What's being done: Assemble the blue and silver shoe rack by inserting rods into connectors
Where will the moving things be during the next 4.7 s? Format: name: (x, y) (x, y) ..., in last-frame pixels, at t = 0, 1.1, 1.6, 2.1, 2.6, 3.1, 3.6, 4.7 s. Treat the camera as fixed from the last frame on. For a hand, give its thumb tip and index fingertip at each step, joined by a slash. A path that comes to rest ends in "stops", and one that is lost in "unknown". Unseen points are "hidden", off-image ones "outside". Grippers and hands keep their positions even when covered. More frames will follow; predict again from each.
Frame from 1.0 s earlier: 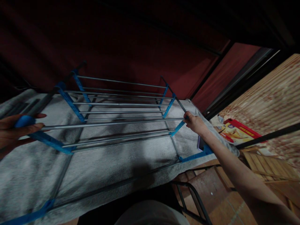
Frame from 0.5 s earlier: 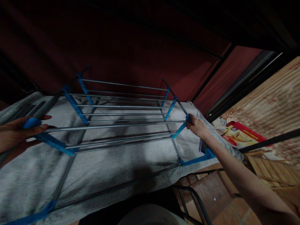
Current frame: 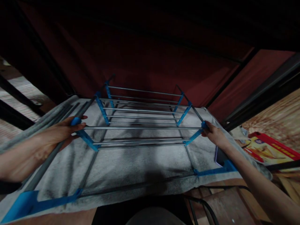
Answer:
blue and silver shoe rack: (142, 129) (147, 130) (149, 130) (145, 131) (145, 132) (146, 132) stops
left hand: (91, 125)/(89, 118) (76, 118)/(83, 121) (80, 123)/(86, 122) (71, 129)/(81, 129) (95, 156)/(95, 150) (100, 154)/(98, 152) stops
right hand: (204, 130)/(203, 122) (203, 130)/(204, 123) (200, 131)/(205, 123) (200, 142)/(200, 127) (145, 156)/(139, 149) (135, 151)/(132, 149) (135, 151)/(132, 149) (132, 151)/(131, 150)

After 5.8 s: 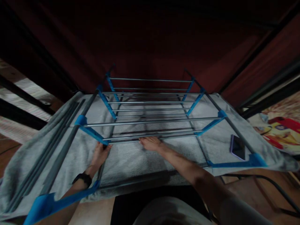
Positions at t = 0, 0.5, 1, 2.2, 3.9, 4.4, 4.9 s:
silver metal rod: (53, 147) (53, 147) (53, 147) (41, 153) hidden (157, 193) (172, 174)
left hand: (111, 144)/(109, 144) (111, 144)/(109, 143) (111, 144)/(109, 144) (60, 166)/(59, 161) outside unknown
right hand: (139, 143)/(139, 142) (139, 143)/(140, 142) (143, 144)/(141, 141) (155, 151)/(149, 148) (154, 150)/(148, 147) (159, 160)/(155, 158) (189, 143)/(185, 142)

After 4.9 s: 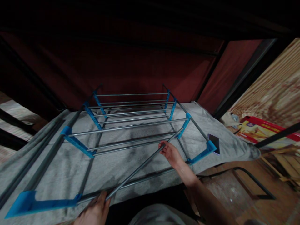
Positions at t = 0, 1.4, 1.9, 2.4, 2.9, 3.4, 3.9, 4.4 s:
silver metal rod: (143, 166) (131, 150) (134, 145) (134, 139) (134, 138) (135, 138) (131, 139) (130, 141)
left hand: (104, 196)/(106, 192) (101, 171)/(103, 160) (36, 166)/(38, 160) (83, 148)/(86, 146) (85, 149)/(86, 148) (88, 149)/(87, 148) (80, 153)/(86, 150) (76, 152)/(81, 153)
right hand: (165, 143)/(162, 143) (119, 160)/(112, 162) (114, 157)/(113, 156) (116, 147)/(115, 147) (116, 145)/(116, 144) (118, 145)/(118, 144) (120, 146)/(119, 146) (119, 148)/(115, 146)

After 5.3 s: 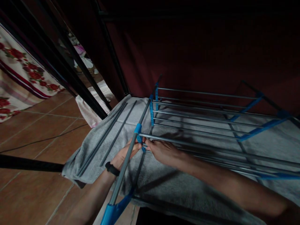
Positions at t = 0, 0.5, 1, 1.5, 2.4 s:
blue and silver shoe rack: (195, 139) (194, 138) (192, 133) (199, 134) (198, 139)
silver metal rod: (199, 156) (201, 158) (205, 155) (208, 150) (206, 152)
left hand: (141, 145)/(143, 142) (144, 147)/(144, 143) (142, 138)/(138, 140) (145, 136)/(146, 136) (149, 143)/(147, 137)
right hand: (147, 149)/(143, 143) (149, 151)/(145, 145) (159, 149)/(152, 144) (155, 142)/(147, 134) (151, 145)/(148, 140)

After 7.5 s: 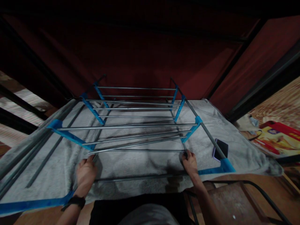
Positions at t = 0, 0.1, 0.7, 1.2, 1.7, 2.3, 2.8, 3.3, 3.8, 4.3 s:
right hand: (185, 155)/(186, 150) (185, 155)/(186, 150) (183, 157)/(188, 150) (143, 157)/(140, 152) (143, 154)/(141, 151) (103, 157)/(98, 149) (98, 158)/(94, 152) (117, 182)/(111, 183) (113, 168)/(108, 164) (94, 152)/(91, 148)

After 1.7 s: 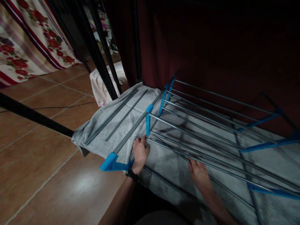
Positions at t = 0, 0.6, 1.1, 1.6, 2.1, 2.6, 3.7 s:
right hand: (190, 165)/(187, 160) (155, 145)/(154, 136) (151, 144)/(150, 136) (162, 179)/(157, 176) (163, 163)/(159, 156) (151, 137)/(148, 132) (151, 135)/(149, 134)

